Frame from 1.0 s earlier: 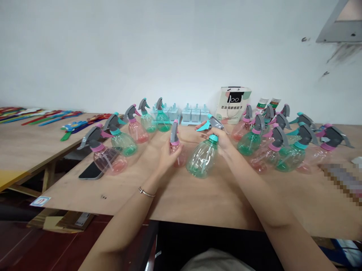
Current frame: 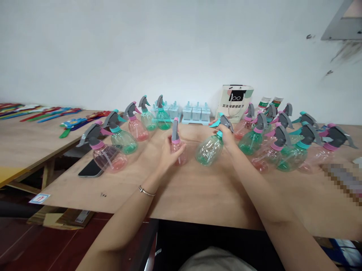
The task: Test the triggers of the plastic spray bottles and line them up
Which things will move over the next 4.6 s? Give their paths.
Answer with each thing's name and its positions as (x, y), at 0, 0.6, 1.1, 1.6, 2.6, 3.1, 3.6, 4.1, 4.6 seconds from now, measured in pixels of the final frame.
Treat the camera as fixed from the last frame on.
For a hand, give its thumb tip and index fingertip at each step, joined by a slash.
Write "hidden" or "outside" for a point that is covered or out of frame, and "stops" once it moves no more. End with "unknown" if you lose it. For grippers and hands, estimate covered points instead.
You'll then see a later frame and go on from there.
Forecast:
green spray bottle: (212, 145) (216, 144) (210, 145) (209, 147) (223, 125) (224, 121) stops
pink spray bottle: (178, 145) (177, 145) (177, 145) (177, 145) (177, 145) (180, 145) (199, 149) (212, 154) (215, 155)
left hand: (185, 145)/(176, 137) (189, 148)/(212, 158) (188, 146)/(203, 148) (205, 170)/(193, 146) (183, 147)/(160, 129) (190, 151)/(179, 138) (201, 162)/(194, 141) (168, 115)/(157, 109) (169, 118)/(163, 114)
right hand: (214, 126)/(215, 124) (231, 120)/(225, 115) (222, 120)/(217, 120) (226, 130)/(220, 137) (222, 118)/(228, 116) (217, 125)/(224, 117) (196, 139)/(194, 128) (212, 139)/(208, 131) (212, 131)/(207, 129)

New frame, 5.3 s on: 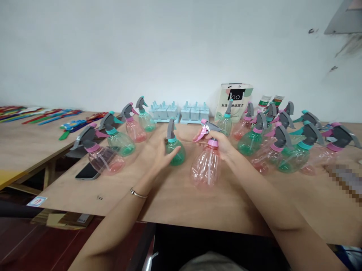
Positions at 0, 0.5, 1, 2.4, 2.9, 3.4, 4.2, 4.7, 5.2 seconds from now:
pink spray bottle: (206, 160) (204, 158) (204, 157) (230, 127) stops
darker green spray bottle: (175, 148) (174, 149) (173, 149) (183, 153) (190, 157) (204, 160) (202, 159) (200, 157) (196, 159)
pink spray bottle: (103, 156) (103, 156) (103, 156) (103, 156) (103, 156) (103, 156) (143, 150) (163, 152) (167, 150)
left hand: (180, 146)/(175, 136) (179, 148)/(173, 135) (179, 148)/(173, 135) (187, 154)/(183, 143) (204, 172)/(194, 152) (143, 144)/(136, 133) (138, 133)/(119, 125) (168, 139)/(143, 125) (172, 143)/(151, 128)
right hand: (205, 138)/(202, 136) (206, 138)/(202, 134) (205, 137)/(202, 137) (188, 146)/(195, 127) (184, 143)/(183, 141) (209, 128)/(208, 131) (210, 127)/(208, 128) (208, 128)/(206, 128) (205, 129)/(203, 128)

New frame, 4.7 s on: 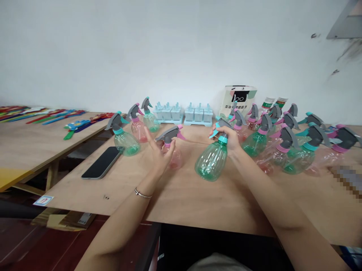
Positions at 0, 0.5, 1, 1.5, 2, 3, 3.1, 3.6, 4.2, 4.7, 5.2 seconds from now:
darker green spray bottle: (213, 156) (210, 157) (218, 156) (238, 151) (237, 147) stops
pink spray bottle: (172, 151) (174, 149) (175, 149) (175, 149) (180, 148) (192, 151) (192, 151) (204, 155) (202, 152) stops
green spray bottle: (125, 139) (125, 139) (125, 139) (125, 139) (125, 139) (125, 139) (125, 139) (125, 138) (168, 145) stops
left hand: (176, 139)/(151, 124) (178, 143)/(158, 128) (179, 144)/(164, 129) (180, 144)/(169, 133) (179, 148)/(174, 134) (200, 162)/(191, 148) (201, 165)/(191, 147) (131, 131)/(99, 129) (175, 142)/(170, 134) (181, 144)/(175, 132) (181, 144)/(175, 131)
right hand: (216, 128)/(213, 128) (213, 129)/(211, 128) (213, 131)/(212, 130) (240, 131)/(242, 128) (231, 142)/(246, 129) (180, 143)/(184, 133) (187, 139)/(187, 134) (208, 124)/(201, 123) (210, 122)/(209, 122) stops

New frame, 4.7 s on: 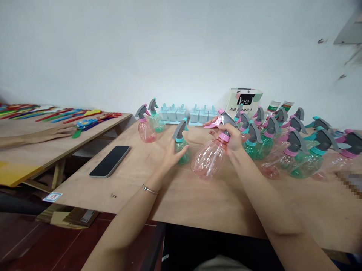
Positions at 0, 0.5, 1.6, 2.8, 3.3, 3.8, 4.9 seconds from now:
pink spray bottle: (212, 153) (211, 153) (213, 126) (217, 112) stops
green spray bottle: (181, 146) (181, 146) (182, 146) (190, 144) (198, 148) (200, 152) (202, 154)
pink spray bottle: (146, 128) (146, 128) (146, 128) (146, 128) (142, 124) (166, 137) (178, 147)
left hand: (188, 145)/(182, 133) (188, 145)/(182, 132) (188, 145)/(182, 135) (196, 153)/(186, 140) (156, 126)/(135, 121) (172, 138)/(163, 131) (185, 151)/(177, 142)
right hand: (217, 125)/(215, 123) (218, 124)/(216, 124) (204, 137)/(219, 128) (180, 132)/(184, 124) (190, 123)/(189, 121) (200, 128)/(196, 123) (203, 129)/(201, 125)

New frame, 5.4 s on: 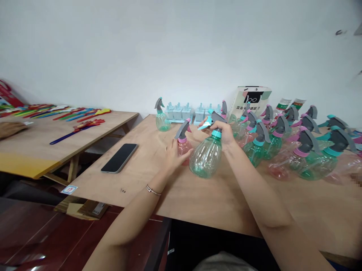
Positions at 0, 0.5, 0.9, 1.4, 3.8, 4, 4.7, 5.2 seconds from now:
green spray bottle: (207, 151) (207, 152) (217, 142) (221, 140) (222, 134) stops
pink spray bottle: (184, 145) (184, 145) (185, 147) (185, 146) (212, 156) (209, 155) (207, 151) (205, 150)
green spray bottle: (162, 118) (162, 118) (162, 118) (162, 118) (174, 138) (179, 146) stops
left hand: (191, 149)/(183, 139) (191, 149)/(183, 139) (190, 149)/(182, 139) (190, 149)/(183, 139) (179, 141)/(170, 132) (186, 152)/(175, 140) unknown
right hand: (211, 126)/(209, 122) (211, 126)/(208, 123) (214, 121)/(215, 118) (219, 126)/(224, 120) (208, 120)/(200, 123) (212, 120)/(209, 124) (210, 121)/(207, 123) (211, 120)/(206, 122)

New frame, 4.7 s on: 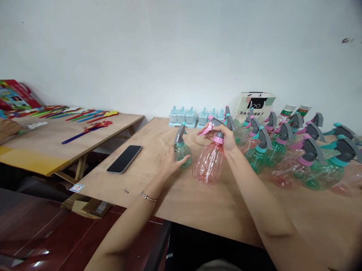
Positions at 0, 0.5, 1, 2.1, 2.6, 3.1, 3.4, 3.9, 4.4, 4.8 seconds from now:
pink spray bottle: (209, 157) (207, 155) (206, 157) (231, 158) stops
green spray bottle: (183, 150) (183, 151) (182, 151) (183, 150) (182, 150) (187, 151) (197, 147) (191, 161) stops
right hand: (213, 127)/(210, 129) (214, 126)/(209, 128) (208, 126)/(205, 131) (229, 138)/(241, 130) (231, 142)/(248, 133) (224, 158)/(237, 149) (225, 159)/(235, 150) stops

